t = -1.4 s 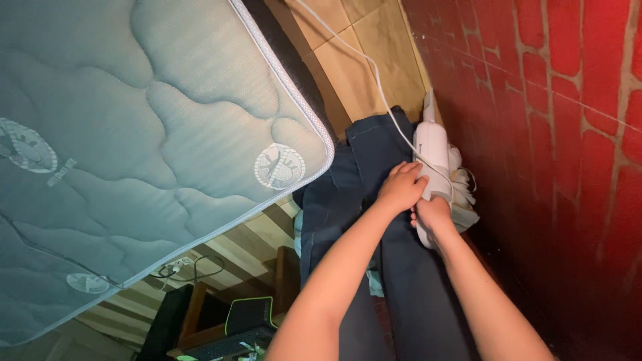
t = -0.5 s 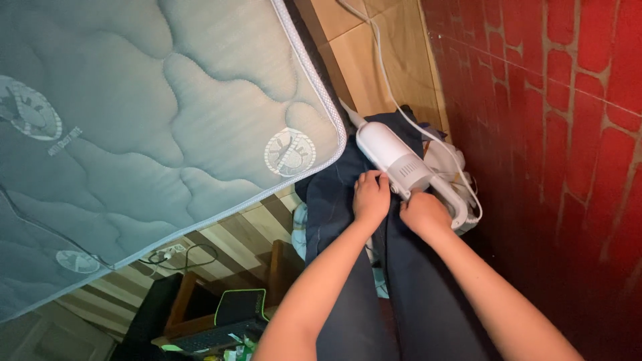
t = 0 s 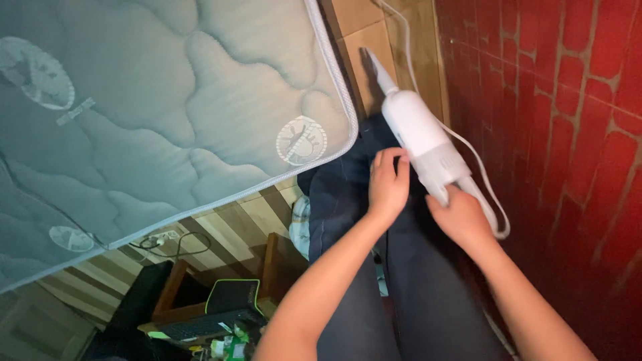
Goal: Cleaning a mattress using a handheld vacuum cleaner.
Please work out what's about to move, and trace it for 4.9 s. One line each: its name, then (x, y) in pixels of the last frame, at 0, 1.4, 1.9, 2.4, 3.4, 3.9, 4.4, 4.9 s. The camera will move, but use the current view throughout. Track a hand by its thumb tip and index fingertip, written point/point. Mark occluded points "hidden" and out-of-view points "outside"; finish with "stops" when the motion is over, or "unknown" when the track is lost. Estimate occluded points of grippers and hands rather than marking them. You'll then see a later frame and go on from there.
white handheld vacuum cleaner: (427, 145) (427, 183) (430, 177) (435, 189) (424, 198) (433, 192) (447, 191) (431, 187)
left hand: (404, 158)/(402, 153) (313, 136)/(295, 104) (316, 134)/(298, 103) (317, 136)/(297, 102) (332, 138)/(324, 102) (332, 139)/(325, 102) (333, 138)/(322, 100) (348, 112)/(338, 77)
right hand: (431, 199)/(440, 188) (448, 261)/(466, 246) (456, 255)/(474, 239) (447, 269)/(462, 251) (425, 275)/(443, 268) (441, 276)/(454, 278) (453, 279)/(470, 262) (433, 272)/(454, 255)

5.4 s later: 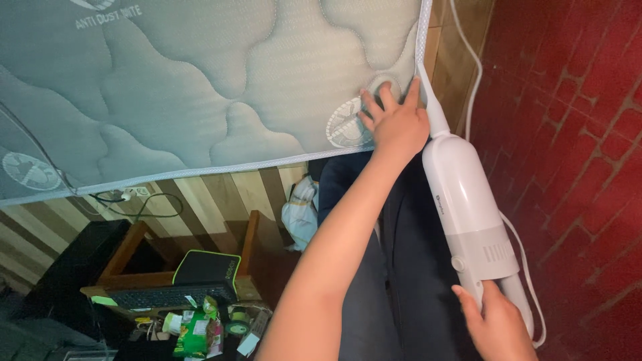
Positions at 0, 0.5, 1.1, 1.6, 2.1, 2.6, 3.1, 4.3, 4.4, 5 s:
white handheld vacuum cleaner: (468, 206) (465, 197) (459, 191) (459, 188) (457, 179) (455, 175) (457, 172) (446, 156) (446, 157) (446, 151)
left hand: (419, 112)/(416, 79) (419, 97)/(412, 70) (419, 87)/(412, 59) (423, 82)/(414, 54) (418, 68)/(406, 39) (414, 66)/(402, 37) (413, 67)/(400, 38) (412, 43)/(400, 17) (413, 44)/(399, 17) (410, 36)/(397, 7)
right hand: (458, 291)/(475, 276) (452, 281)/(473, 266) (446, 273)/(464, 258) (446, 272)/(465, 257) (444, 258)/(462, 251) (443, 254)/(462, 248) (444, 251)/(466, 240) (431, 235)/(448, 228) (430, 236)/(446, 233) (434, 231)/(449, 230)

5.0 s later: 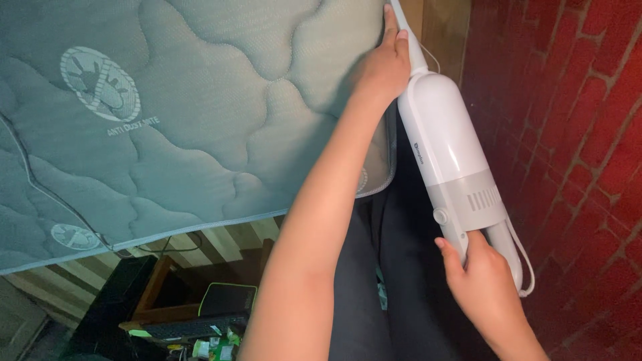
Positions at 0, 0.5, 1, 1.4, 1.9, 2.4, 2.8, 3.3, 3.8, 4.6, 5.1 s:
white handheld vacuum cleaner: (449, 155) (451, 137) (454, 123) (451, 121) (458, 131) (460, 164) (468, 175) (486, 182) (494, 206) (498, 221) (518, 217)
left hand: (403, 34)/(386, 4) (400, 18)/(393, 14) (396, 18)/(397, 33) (394, 22)/(391, 18) (389, 35)/(382, 11) (396, 70)/(374, 48) (406, 92)/(375, 70) (362, 120)/(377, 83) (374, 140)/(393, 104) (405, 177)/(412, 144) (389, 198)/(396, 168)
right hand: (441, 241)/(459, 237) (444, 224)/(460, 215) (451, 214)/(466, 201) (449, 213)/(468, 207) (453, 221)/(476, 213) (453, 239)/(484, 236) (473, 235)/(497, 245) (499, 249)/(496, 274) (507, 270)/(512, 292) (511, 283)/(523, 308) (532, 285)/(545, 298)

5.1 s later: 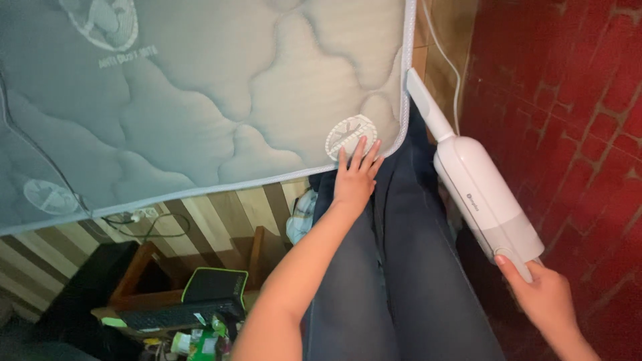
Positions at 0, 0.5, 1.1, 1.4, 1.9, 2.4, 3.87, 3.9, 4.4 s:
white handheld vacuum cleaner: (488, 201) (492, 180) (510, 152) (506, 147) (487, 142) (469, 125) (306, 70) (304, 69) (311, 71)
left hand: (374, 184)/(382, 155) (353, 176)/(348, 169) (363, 149)/(362, 147) (362, 148)/(364, 145) (304, 149)/(310, 150) (287, 153)/(279, 149) (290, 141)/(253, 139) stops
right hand: (501, 260)/(511, 275) (521, 243)/(540, 244) (557, 212)/(575, 199) (566, 204)/(587, 191) (554, 192)/(571, 177) (537, 173)/(559, 156) (362, 75)/(379, 30) (362, 75)/(381, 28) (366, 85)/(382, 36)

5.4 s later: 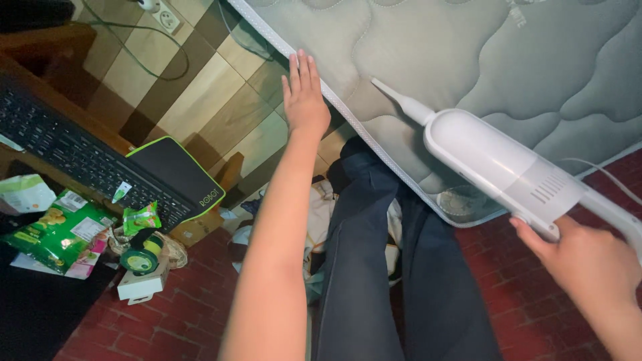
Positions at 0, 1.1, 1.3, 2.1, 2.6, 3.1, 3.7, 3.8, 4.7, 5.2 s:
white handheld vacuum cleaner: (502, 170) (504, 150) (505, 129) (494, 105) (486, 157) (475, 165) (553, 67) (607, 23) hidden hidden
left hand: (314, 99)/(307, 56) (353, 106)/(355, 61) (356, 94)/(358, 47) (360, 129)/(369, 90) (336, 121)/(329, 81) (337, 114)/(326, 71) (362, 24)/outside outside outside unknown
right hand: (522, 227)/(562, 232) (512, 209)/(550, 217) (513, 189)/(551, 192) (499, 176)/(537, 181) (499, 214)/(535, 215) (484, 219)/(515, 225) (542, 148)/(556, 159) (582, 131)/(598, 148) unknown

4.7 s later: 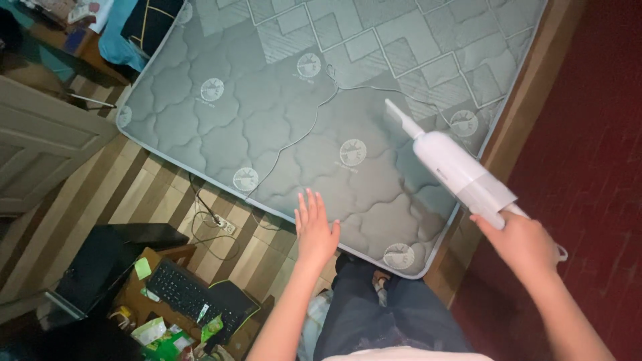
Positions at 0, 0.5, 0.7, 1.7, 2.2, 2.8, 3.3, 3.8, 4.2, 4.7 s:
white handheld vacuum cleaner: (463, 176) (460, 78) (427, 81) (473, 104) (488, 107) (475, 194) (520, 233) (522, 251) (484, 277) (415, 286)
white power cord: (336, 92) (336, 92) (336, 92) (300, 234) (238, 328) outside outside outside outside (364, 344)
left hand: (337, 222)/(315, 193) (369, 213)/(347, 178) (416, 208)/(389, 164) (236, 232)/(237, 227) outside outside outside outside outside outside/(346, 360)
right hand: (476, 218)/(497, 219) (492, 146)/(522, 138) (472, 154)/(494, 149) (529, 177)/(547, 198) (535, 169)/(542, 180) (530, 239)/(551, 246) (569, 269)/(586, 277) (567, 286)/(578, 291) (537, 307)/(536, 311) (459, 324)/(459, 327)

